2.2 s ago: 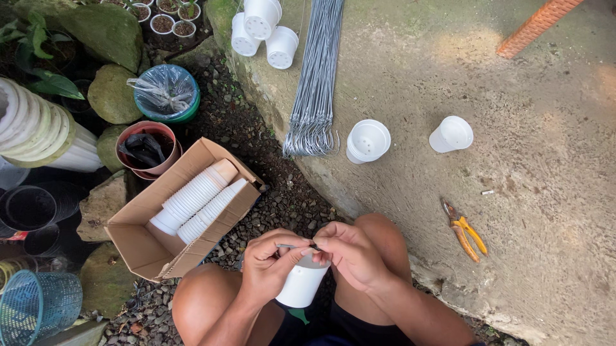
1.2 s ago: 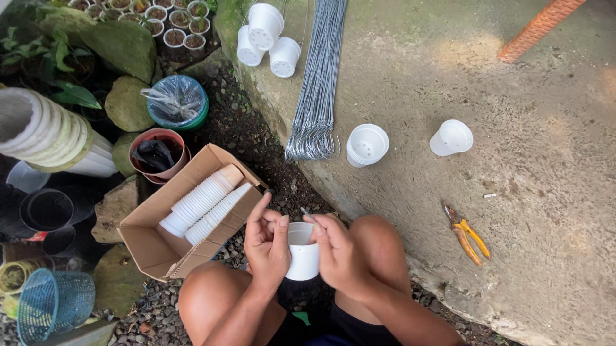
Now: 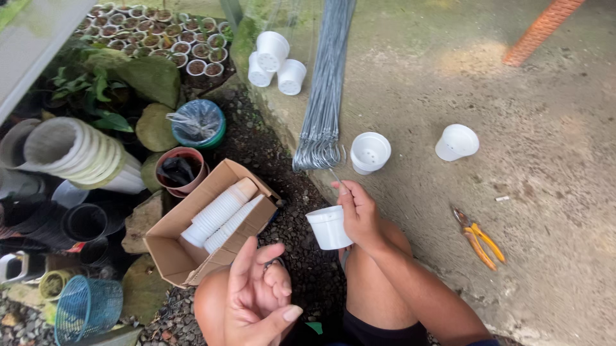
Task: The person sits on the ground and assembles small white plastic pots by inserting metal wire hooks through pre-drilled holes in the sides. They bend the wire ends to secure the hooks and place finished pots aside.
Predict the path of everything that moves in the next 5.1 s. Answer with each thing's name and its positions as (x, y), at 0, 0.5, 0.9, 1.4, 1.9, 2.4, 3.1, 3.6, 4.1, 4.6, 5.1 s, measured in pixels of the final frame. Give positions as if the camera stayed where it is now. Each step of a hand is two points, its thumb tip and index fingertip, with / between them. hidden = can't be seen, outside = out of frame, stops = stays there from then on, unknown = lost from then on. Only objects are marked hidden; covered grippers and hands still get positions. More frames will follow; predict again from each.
white plastic pot: (330, 228) (327, 216) (327, 217) (328, 219) (311, 231) (327, 212) (324, 223) (348, 237) (347, 236) (336, 231) (336, 230)
thin metal nail: (336, 178) (341, 171) (341, 171) (348, 189) (392, 183) (369, 178) (359, 211) (373, 225) (373, 228) (378, 225) (342, 252)
left hand: (290, 317)/(246, 241) (263, 254)/(245, 231) (282, 252)/(269, 248) (304, 276)/(255, 211) (317, 269)/(292, 195) (311, 234)/(299, 203) (331, 257)/(298, 205) (348, 268)/(324, 218) (347, 268)/(348, 256) (339, 265)/(346, 251) (327, 249)/(328, 240)
right hand: (342, 189)/(334, 184) (345, 181)/(337, 174) (346, 182)/(338, 175) (353, 200)/(346, 190) (385, 199)/(370, 189) (367, 192)/(359, 184) (361, 220)/(351, 204) (377, 234)/(373, 222) (374, 235)/(372, 223) (385, 231)/(375, 221) (349, 257)/(352, 248)

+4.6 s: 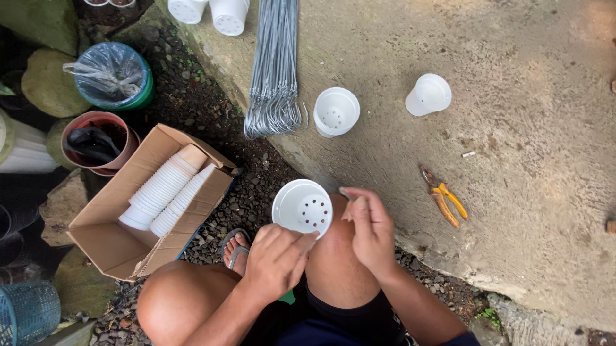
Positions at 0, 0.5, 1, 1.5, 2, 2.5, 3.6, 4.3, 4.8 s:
white plastic pot: (302, 210) (302, 210) (298, 211) (295, 211) (274, 227) (276, 237) (281, 236) stops
thin metal nail: (347, 196) (309, 234) (306, 235) (306, 233) (285, 247) (290, 258) (293, 259) (292, 256) (291, 254)
left hand: (308, 247)/(314, 233) (293, 233)/(294, 223) (297, 237)/(300, 222) (300, 239)/(300, 218) (281, 253)/(279, 235) (286, 264)/(283, 248) stops
right hand: (355, 202)/(344, 191) (318, 239)/(321, 230) (311, 242)/(312, 231) (311, 238)/(311, 226) (294, 252)/(290, 240) (300, 263)/(294, 252) (301, 263)/(298, 252) (298, 263)/(298, 257) (298, 263)/(299, 257)

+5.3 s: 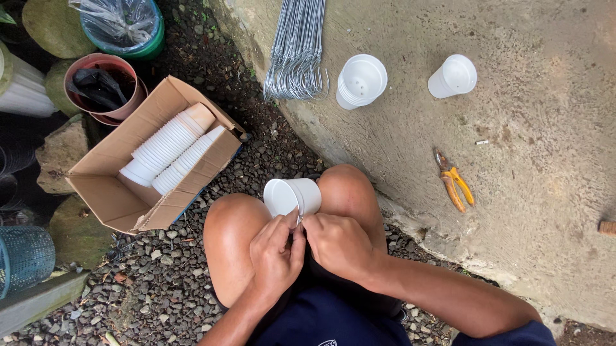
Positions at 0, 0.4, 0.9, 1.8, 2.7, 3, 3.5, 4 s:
white plastic pot: (292, 199) (292, 198) (292, 199) (294, 199) (287, 195) (313, 208) (325, 223) (307, 166)
thin metal nail: (300, 220) (302, 220) (304, 221) (302, 220) (330, 239) (379, 216) (362, 193) (343, 167)
left hand: (298, 228)/(298, 210) (300, 229)/(300, 211) (299, 228)/(298, 213) (299, 228)/(301, 214) (291, 220)/(291, 202) (292, 230)/(288, 206) (301, 232)/(306, 222) (306, 187)/(272, 137)
right hand: (308, 231)/(309, 226) (312, 234)/(312, 222) (318, 239)/(315, 215) (314, 234)/(312, 224) (341, 242)/(339, 258) (380, 228)/(375, 235) (361, 204)/(326, 199) (315, 184)/(324, 154)

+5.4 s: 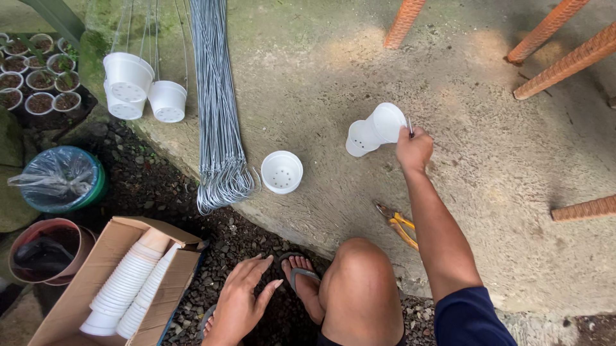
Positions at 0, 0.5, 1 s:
white plastic pot: (387, 124) (366, 137) (366, 137)
thin metal nail: (410, 127) (412, 123) (308, 153)
right hand: (402, 120)/(405, 128) (406, 115)/(405, 120) (296, 160)/(305, 153)

